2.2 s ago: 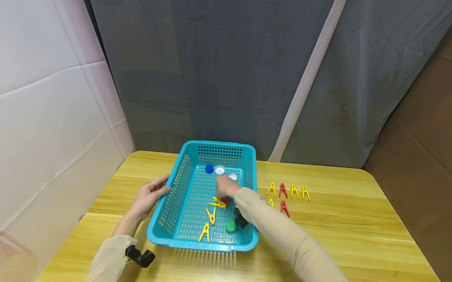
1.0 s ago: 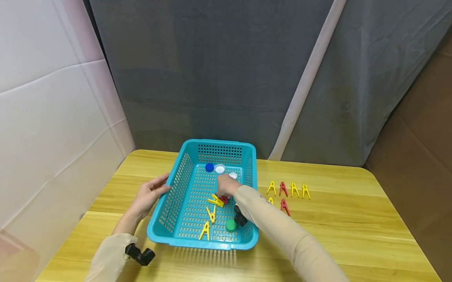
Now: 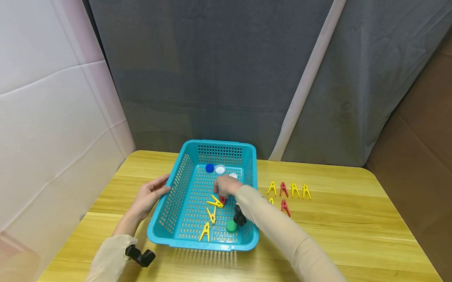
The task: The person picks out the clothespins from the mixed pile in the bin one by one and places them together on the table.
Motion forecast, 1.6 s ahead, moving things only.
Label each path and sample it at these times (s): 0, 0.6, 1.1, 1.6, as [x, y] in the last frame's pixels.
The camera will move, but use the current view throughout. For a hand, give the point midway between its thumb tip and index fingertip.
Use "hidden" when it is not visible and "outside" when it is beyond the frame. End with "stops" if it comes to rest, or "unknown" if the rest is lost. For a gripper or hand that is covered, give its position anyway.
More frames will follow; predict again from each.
red clothespin: [222, 201] [217, 196] [215, 194] [216, 181]

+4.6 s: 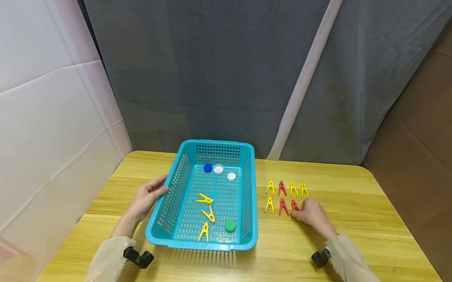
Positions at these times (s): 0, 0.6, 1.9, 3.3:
right hand: [287, 213] [284, 198] [240, 167] [192, 182]

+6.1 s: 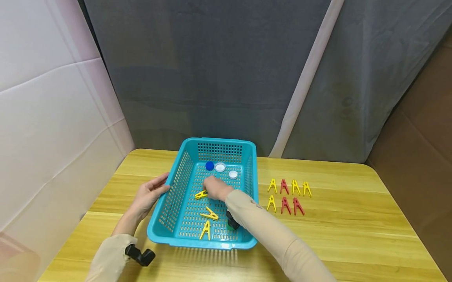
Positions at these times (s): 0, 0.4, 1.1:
yellow clothespin: [201, 194] [202, 193] [207, 174]
right hand: [199, 194] [200, 192] [202, 177]

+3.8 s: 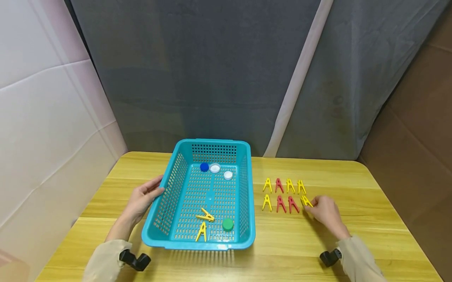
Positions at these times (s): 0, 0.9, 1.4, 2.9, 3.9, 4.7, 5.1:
right hand: [297, 208] [295, 201] [281, 177] [190, 181] [195, 214] [201, 211] [202, 209]

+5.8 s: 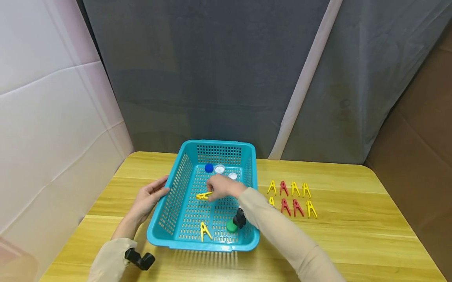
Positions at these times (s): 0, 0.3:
yellow clothespin: [203, 196] [206, 186]

